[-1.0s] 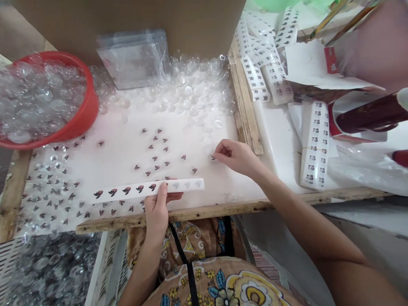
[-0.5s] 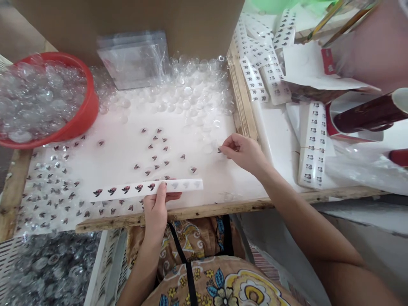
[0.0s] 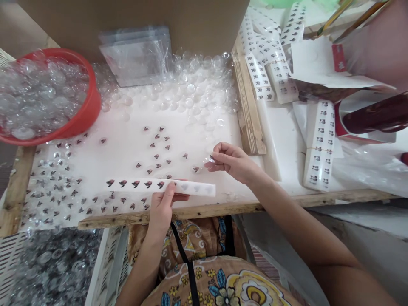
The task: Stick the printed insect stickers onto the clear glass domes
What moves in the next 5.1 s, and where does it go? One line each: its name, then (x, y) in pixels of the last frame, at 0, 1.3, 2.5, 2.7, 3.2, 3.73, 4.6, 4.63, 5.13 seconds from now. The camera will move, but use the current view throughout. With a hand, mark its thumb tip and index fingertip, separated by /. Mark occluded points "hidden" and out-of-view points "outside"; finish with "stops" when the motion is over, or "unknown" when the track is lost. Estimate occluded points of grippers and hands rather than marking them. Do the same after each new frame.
white sticker backing strip: (159, 185) (184, 192) (154, 190) (149, 192) (161, 188) (165, 185) stops
printed insect sticker: (210, 159) (231, 151) stops
printed insect sticker: hidden (198, 183) hidden hidden (177, 184) (212, 146) hidden hidden hidden
printed insect sticker: (161, 184) (176, 189) (158, 189) (155, 191) (166, 185) hidden hidden hidden hidden
printed insect sticker: (149, 184) (163, 185) (145, 191) (141, 193) (153, 188) (156, 185) stops
printed insect sticker: (136, 184) (152, 182) (131, 192) (127, 196) (140, 191) (144, 184) stops
printed insect sticker: (123, 183) (140, 178) (115, 194) (111, 199) (126, 193) (131, 185) (132, 184) stops
printed insect sticker: (110, 183) (130, 175) (99, 196) (96, 203) (111, 196) (118, 185) (119, 184) stops
left hand: (174, 183)/(185, 184) (190, 189)/(196, 191) (171, 186)/(180, 189) (167, 187)/(178, 192) (166, 186)/(175, 191) (169, 184)/(176, 190) stops
right hand: (211, 154)/(217, 157) (199, 180)/(204, 182) (181, 166)/(180, 169) (177, 171)/(176, 173) (186, 182)/(179, 185) (216, 143)/(219, 145) (209, 147)/(205, 145) (210, 144)/(206, 143) (204, 146)/(205, 144)

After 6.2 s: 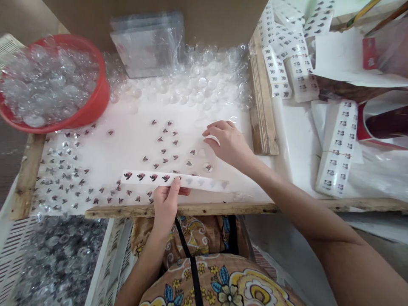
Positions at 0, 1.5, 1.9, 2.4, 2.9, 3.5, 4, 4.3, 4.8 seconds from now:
white sticker backing strip: (175, 180) (183, 180) (184, 180) (185, 179) (182, 178) (183, 180) (189, 181) stops
printed insect sticker: (166, 178) (174, 176) (175, 177) (175, 176) (176, 177) (178, 179) (221, 130) (214, 140) (212, 138)
printed insect sticker: (154, 177) (162, 174) (163, 173) (163, 173) (165, 174) (168, 175) stops
printed insect sticker: (141, 176) (150, 171) (151, 171) (151, 170) (153, 171) (156, 173) stops
printed insect sticker: (128, 175) (137, 168) (138, 168) (139, 168) (140, 168) (144, 171) stops
right hand: (205, 140)/(202, 140) (205, 152)/(208, 153) (205, 152)/(207, 153) (205, 152)/(205, 152) (180, 177)/(177, 170) (184, 176)/(183, 180) (223, 130)/(228, 133) (216, 141)/(219, 142) (217, 139)/(217, 138)

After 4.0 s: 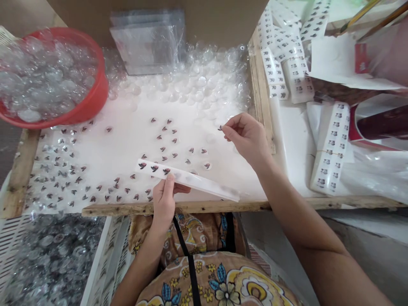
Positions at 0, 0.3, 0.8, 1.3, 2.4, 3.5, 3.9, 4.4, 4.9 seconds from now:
white sticker backing strip: (188, 178) (188, 178) (189, 179) (189, 178) (176, 174) (186, 177) stops
printed insect sticker: (221, 128) (213, 138) (211, 136) (210, 136) (213, 138) stops
printed insect sticker: (166, 171) (167, 170) (167, 171) (167, 171) (168, 171) (188, 143) (199, 135) (197, 124) (200, 118)
left hand: (171, 175)/(180, 184) (172, 174)/(181, 185) (172, 175)/(180, 184) (172, 175)/(180, 184) (173, 175)/(184, 183) (182, 177)/(185, 186) stops
right hand: (223, 128)/(227, 131) (215, 139)/(218, 141) (216, 137)/(217, 137) (216, 137)/(216, 137) (174, 176)/(169, 171) (189, 145)/(192, 146) (201, 137)/(205, 138) (201, 125)/(204, 126) (203, 118)/(205, 118)

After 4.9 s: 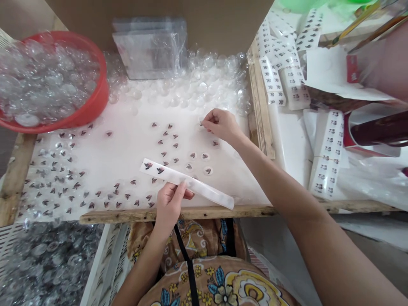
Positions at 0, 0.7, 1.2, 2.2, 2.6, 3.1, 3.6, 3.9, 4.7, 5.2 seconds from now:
printed insect sticker: (201, 123) (193, 129) (193, 137) (192, 136) (192, 137) (193, 134) (192, 134) (195, 132) (185, 135) (185, 138)
right hand: (204, 124)/(206, 123) (196, 132)/(198, 130) (194, 135)/(197, 137) (195, 136)/(197, 135) (197, 140)/(195, 139) (197, 135)/(197, 133) (194, 134)/(197, 133) (195, 128)/(200, 128) (187, 134)/(190, 135) (188, 138)/(186, 138)

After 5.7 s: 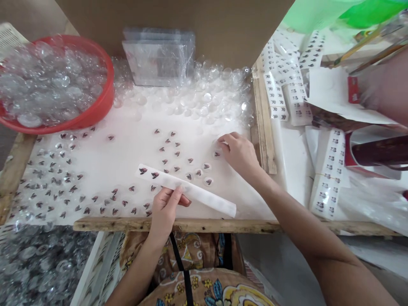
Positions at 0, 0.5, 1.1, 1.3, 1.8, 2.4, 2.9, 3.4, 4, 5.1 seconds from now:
white sticker backing strip: (187, 189) (184, 188) (188, 192) (189, 190) (190, 190) (189, 191) (182, 191) (171, 201) stops
printed insect sticker: (155, 175) (179, 162) (208, 145) (208, 149) (205, 150) (204, 154) (184, 184) (179, 188) (179, 190) (191, 160)
printed insect sticker: (143, 171) (150, 171) (152, 169) (153, 167) (152, 167) (151, 169) (151, 155) (149, 155) (147, 158) (153, 153)
left hand: (181, 187)/(185, 198) (187, 186)/(187, 197) (186, 189)/(189, 200) (187, 188)/(189, 199) (187, 188)/(189, 199) (186, 189)/(188, 198) (179, 191)/(182, 186) (176, 191)/(178, 191) (176, 190)/(178, 197) (166, 187)/(177, 188)
right hand: (225, 142)/(220, 143) (164, 173)/(165, 172) (211, 143)/(215, 143) (211, 148)/(213, 148) (208, 149)/(207, 149) (204, 153)/(209, 153) (186, 186)/(188, 186) (185, 187)/(186, 190) (178, 191)/(185, 190) (192, 155)/(189, 155)

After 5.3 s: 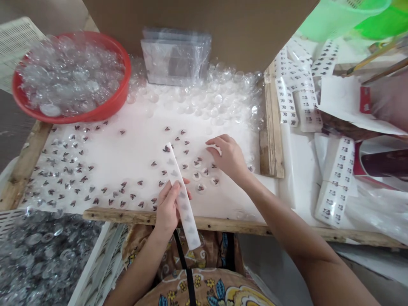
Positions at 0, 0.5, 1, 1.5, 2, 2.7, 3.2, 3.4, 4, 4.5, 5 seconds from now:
white sticker backing strip: (182, 196) (192, 200) (192, 199) (192, 198) (190, 198) (119, 193) (64, 200) (66, 199) (130, 188) (154, 185) (155, 186)
printed insect sticker: (166, 149) (174, 155) (211, 141) (208, 151) (208, 152) hidden hidden hidden hidden hidden hidden
left hand: (178, 182)/(187, 184) (190, 186)/(195, 185) (191, 185)/(195, 184) (192, 185)/(196, 184) (190, 187)/(195, 185) (114, 184)/(118, 181) (67, 193)/(74, 189) (72, 193)/(75, 192) (126, 182)/(129, 179) (150, 177)/(152, 175) (150, 178)/(153, 175)
right hand: (209, 150)/(206, 148) (173, 158)/(180, 156) (212, 140)/(217, 143) (211, 149)/(213, 151) (211, 157)/(214, 143) (117, 177)/(110, 163) (159, 137)/(159, 124) (106, 173)/(102, 161) (208, 109)/(214, 98) (201, 145)/(197, 133) (205, 136)/(196, 135)

